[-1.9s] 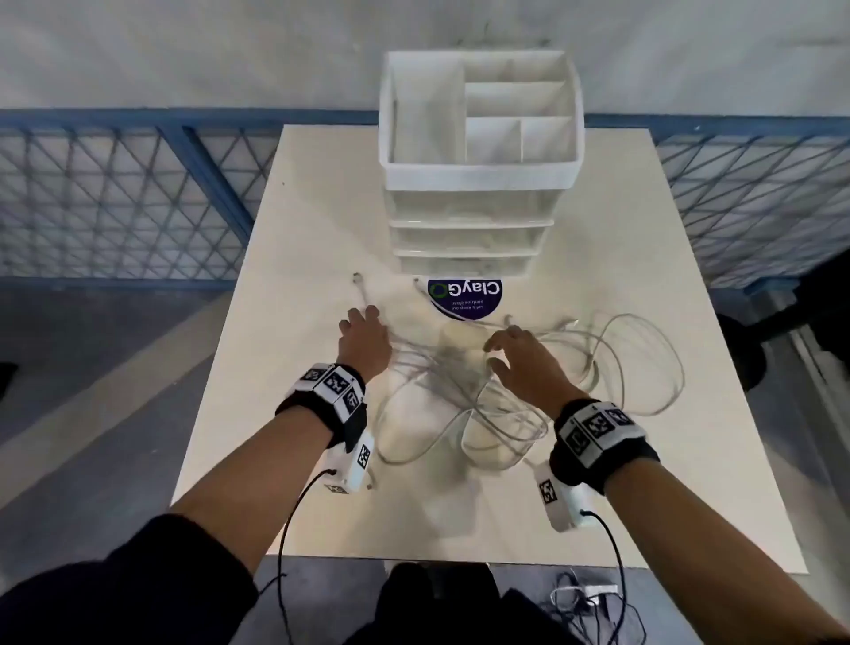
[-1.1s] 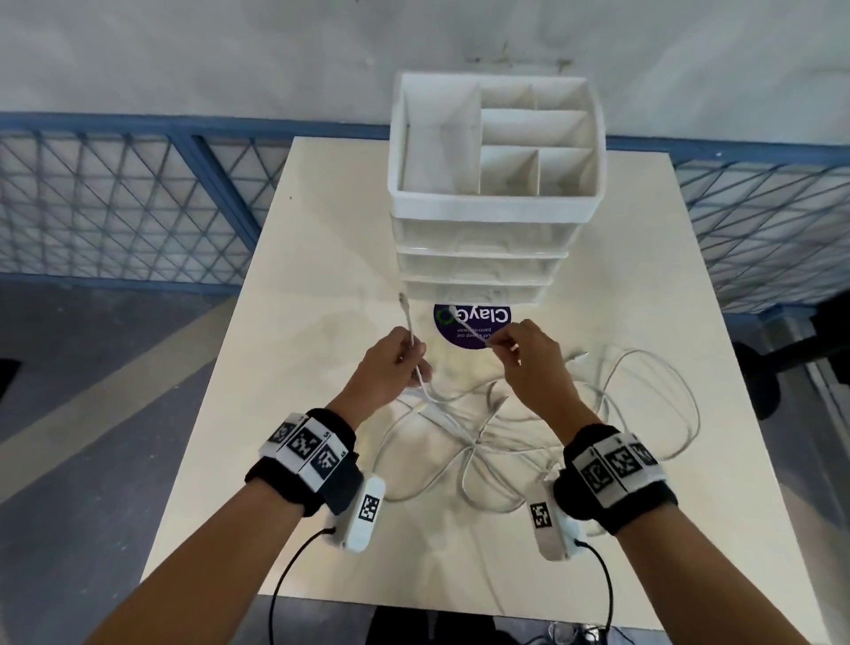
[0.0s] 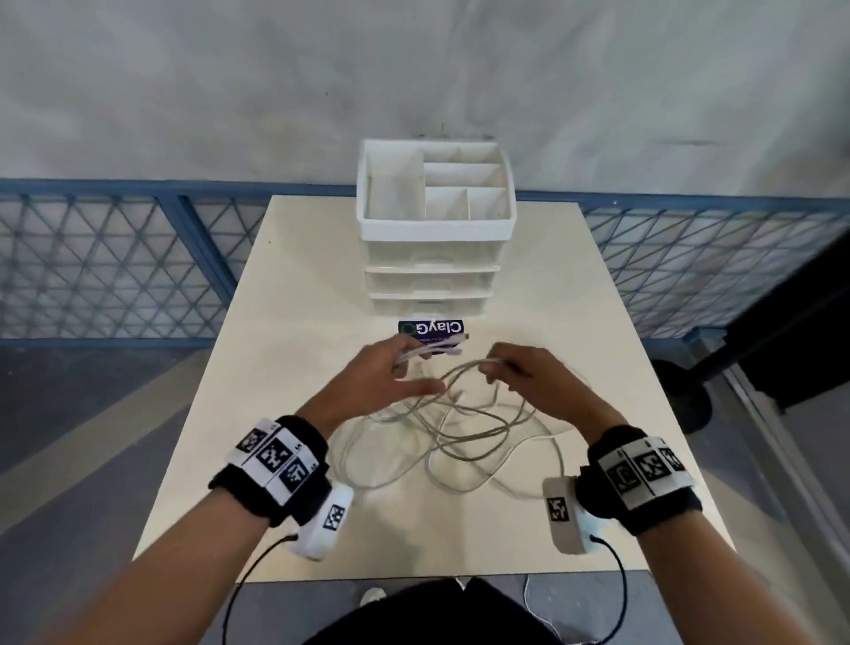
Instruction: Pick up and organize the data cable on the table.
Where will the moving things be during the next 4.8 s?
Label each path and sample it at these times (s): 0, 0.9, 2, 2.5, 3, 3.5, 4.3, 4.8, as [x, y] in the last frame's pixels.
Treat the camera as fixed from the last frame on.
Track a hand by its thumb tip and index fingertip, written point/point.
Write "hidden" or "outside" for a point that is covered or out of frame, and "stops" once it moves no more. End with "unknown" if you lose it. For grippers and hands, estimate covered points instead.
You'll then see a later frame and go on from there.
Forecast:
bunch of white data cables: [458, 412] [455, 396] [470, 399] [477, 384] [481, 395] [474, 401] [460, 396] [464, 395]
left hand: [442, 385]/[431, 366] [331, 275]/[330, 291] [452, 307]/[445, 328] [319, 222]/[319, 247] [321, 223]/[314, 246] [364, 260]/[347, 280] [405, 296]/[404, 326] [458, 282]/[468, 315]
right hand: [480, 364]/[492, 380] [532, 323]/[538, 329] [483, 320]/[488, 334] [534, 358]/[530, 370] [560, 393]/[582, 416] [511, 431]/[513, 426] [509, 319]/[508, 317] [481, 256]/[501, 253]

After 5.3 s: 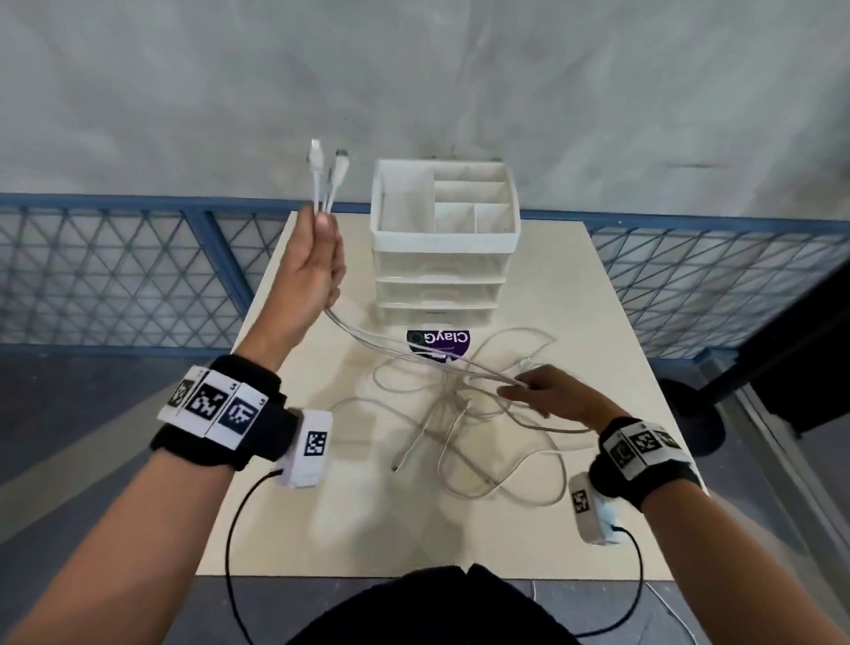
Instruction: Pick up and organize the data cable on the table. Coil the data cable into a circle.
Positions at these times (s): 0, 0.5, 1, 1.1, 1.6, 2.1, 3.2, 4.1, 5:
bunch of white data cables: [452, 375] [472, 380] [475, 366] [486, 365] [465, 263] [477, 404] [465, 412] [420, 428] [485, 358]
left hand: [330, 209]/[340, 236] [482, 333]/[447, 272] [428, 292]/[419, 291] [392, 246]/[383, 251] [316, 285]/[313, 283] [332, 383]/[337, 383] [420, 317]/[416, 338] [412, 281]/[418, 307] [453, 353]/[432, 345]
right hand: [492, 391]/[529, 405] [482, 332]/[503, 348] [504, 338]/[538, 350] [510, 339]/[537, 355] [584, 264]/[614, 284] [557, 400]/[567, 444] [450, 372]/[454, 366] [360, 414]/[363, 425] [501, 363]/[529, 370]

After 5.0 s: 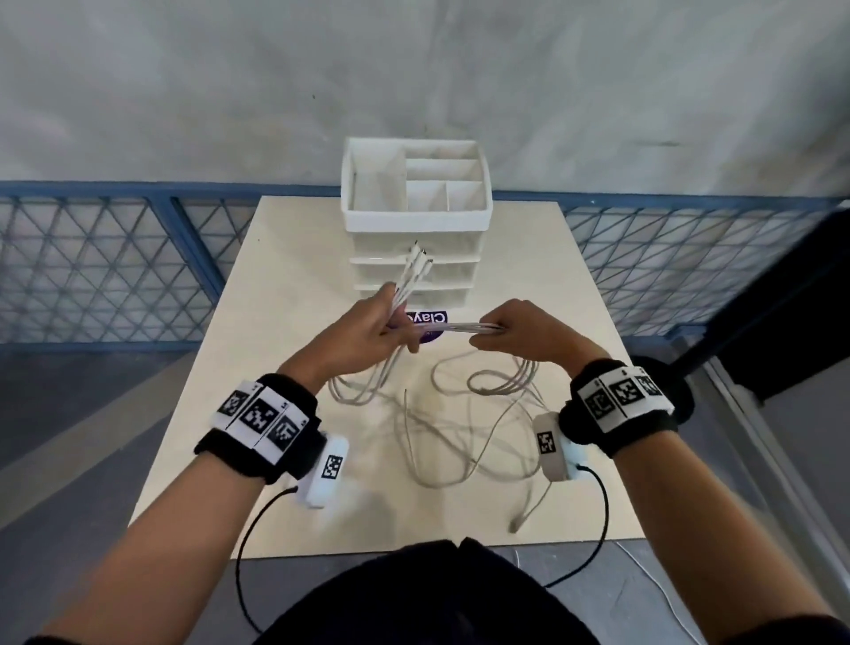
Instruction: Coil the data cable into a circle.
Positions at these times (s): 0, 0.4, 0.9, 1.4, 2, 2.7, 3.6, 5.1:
bunch of white data cables: [458, 332] [446, 294] [447, 264] [453, 260] [450, 270] [463, 315] [412, 409] [443, 386]
left hand: [426, 328]/[405, 321] [345, 273]/[328, 274] [319, 247]/[301, 252] [322, 225]/[307, 232] [373, 250]/[356, 251] [312, 291]/[295, 292] [338, 393]/[329, 386] [414, 297]/[427, 305]
right hand: [474, 338]/[501, 343] [524, 323]/[557, 341] [555, 289]/[547, 294] [561, 301]/[580, 314] [485, 344]/[485, 295] [605, 320]/[636, 353] [455, 356]/[460, 356] [439, 327]/[444, 330]

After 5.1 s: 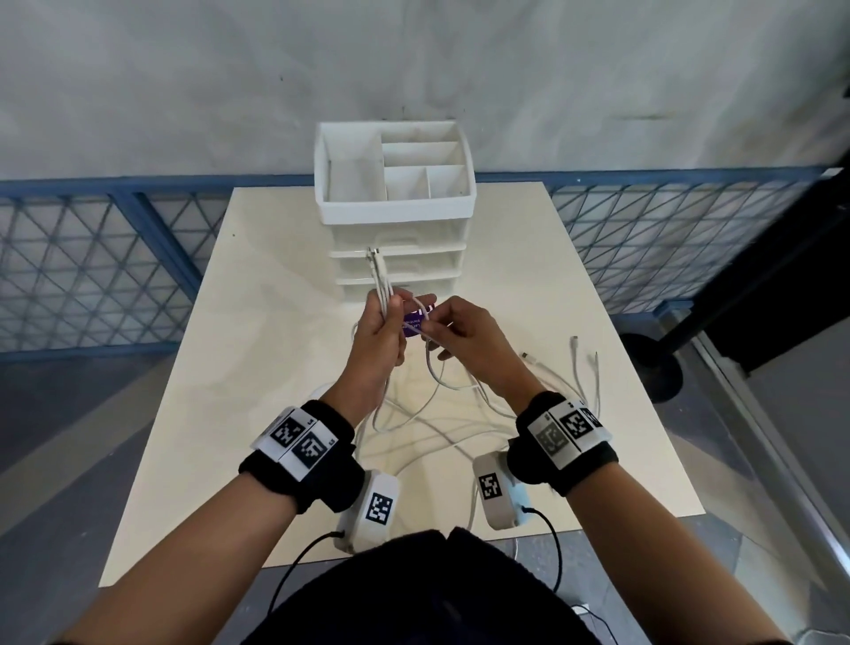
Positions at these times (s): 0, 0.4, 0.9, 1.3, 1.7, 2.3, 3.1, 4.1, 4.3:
bunch of white data cables: [432, 386] [433, 387] [421, 339] [397, 308] [412, 329] [449, 317] [433, 258] [414, 373] [422, 374]
left hand: [397, 293]/[411, 302] [403, 281]/[413, 297] [312, 204]/[331, 217] [381, 184]/[394, 199] [263, 205]/[273, 233] [459, 342]/[437, 309] [318, 262]/[313, 290] [328, 223]/[348, 255] [306, 202]/[328, 253]
right hand: [425, 323]/[431, 327] [420, 334]/[428, 329] [490, 400]/[492, 383] [365, 334]/[358, 321] [455, 361]/[493, 369] [464, 322]/[470, 329] [546, 273]/[567, 275] [379, 334]/[364, 369] [381, 338]/[385, 367]

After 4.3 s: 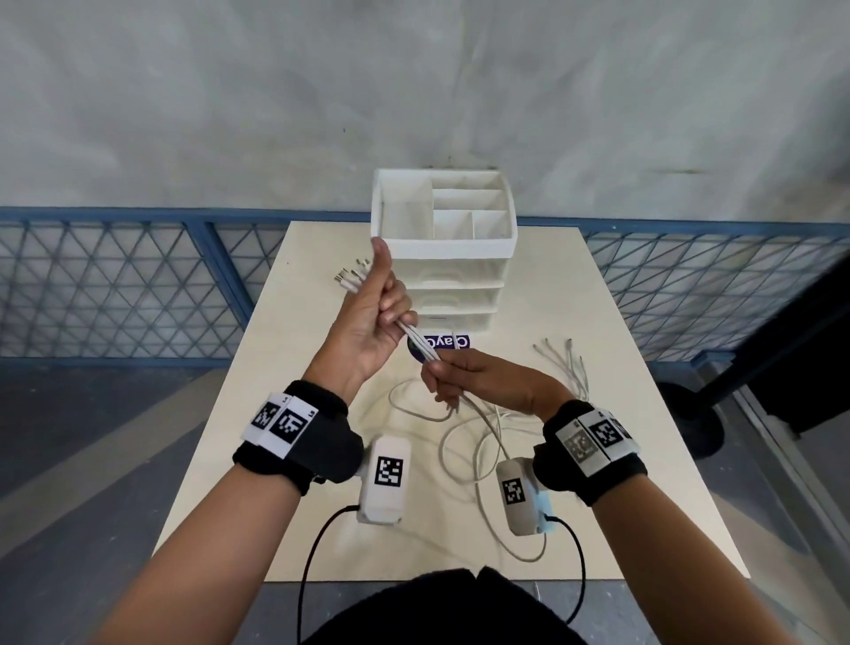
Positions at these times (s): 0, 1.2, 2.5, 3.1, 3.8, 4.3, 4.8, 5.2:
bunch of white data cables: [465, 399] [492, 391] [478, 385] [468, 360] [454, 363] [456, 374] [441, 354] [394, 354]
left hand: [377, 240]/[389, 283] [446, 330]/[435, 383] [413, 289]/[377, 313] [452, 329]/[463, 346] [461, 331]/[468, 359] [472, 345]/[465, 377] [448, 300]/[442, 336] [375, 262]/[379, 287]
right hand: [427, 363]/[429, 390] [459, 333]/[481, 359] [470, 346]/[451, 364] [481, 291]/[466, 324] [462, 322]/[451, 338] [464, 294]/[463, 314] [476, 302]/[423, 347] [432, 379]/[435, 394]

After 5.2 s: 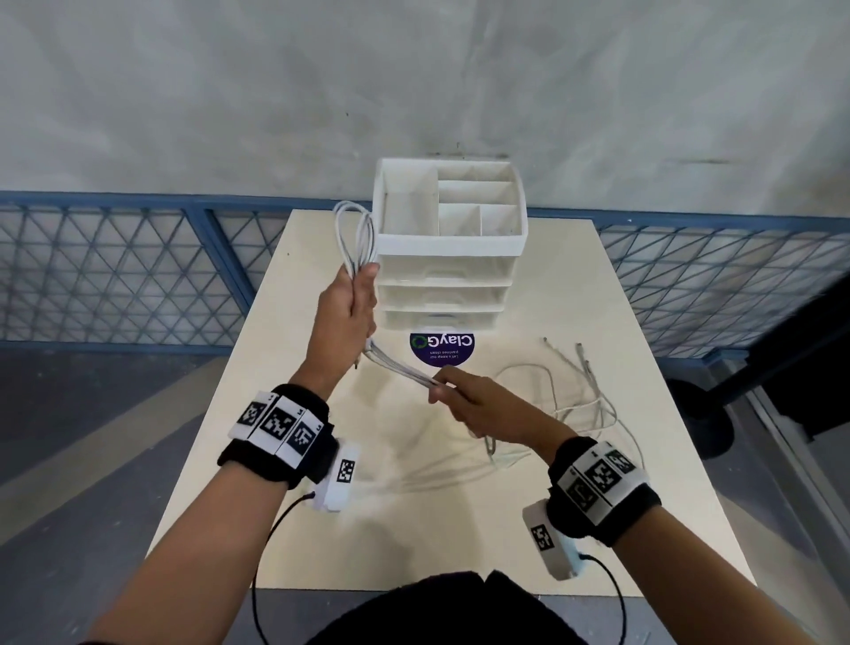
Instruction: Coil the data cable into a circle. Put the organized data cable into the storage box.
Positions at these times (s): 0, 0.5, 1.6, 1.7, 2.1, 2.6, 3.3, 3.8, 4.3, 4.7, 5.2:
bunch of white data cables: [392, 362] [450, 346] [466, 354] [465, 355] [448, 346] [452, 360] [437, 367] [357, 299] [418, 336] [443, 367] [454, 376]
left hand: [372, 264]/[376, 290] [442, 322]/[466, 366] [469, 348]/[441, 400] [467, 357]/[432, 395] [460, 361]/[427, 386] [465, 347]/[462, 371] [463, 359]/[460, 383] [375, 263]/[372, 305] [431, 317]/[423, 350] [481, 384]/[477, 376] [471, 402]/[473, 390]
right hand: [432, 389]/[436, 404] [457, 327]/[447, 357] [487, 301]/[488, 316] [490, 303]/[475, 307] [485, 313]/[487, 330] [478, 307]/[445, 325] [466, 286]/[429, 320] [421, 384]/[427, 407] [449, 333]/[456, 354] [453, 340]/[468, 354] [456, 337]/[470, 316]

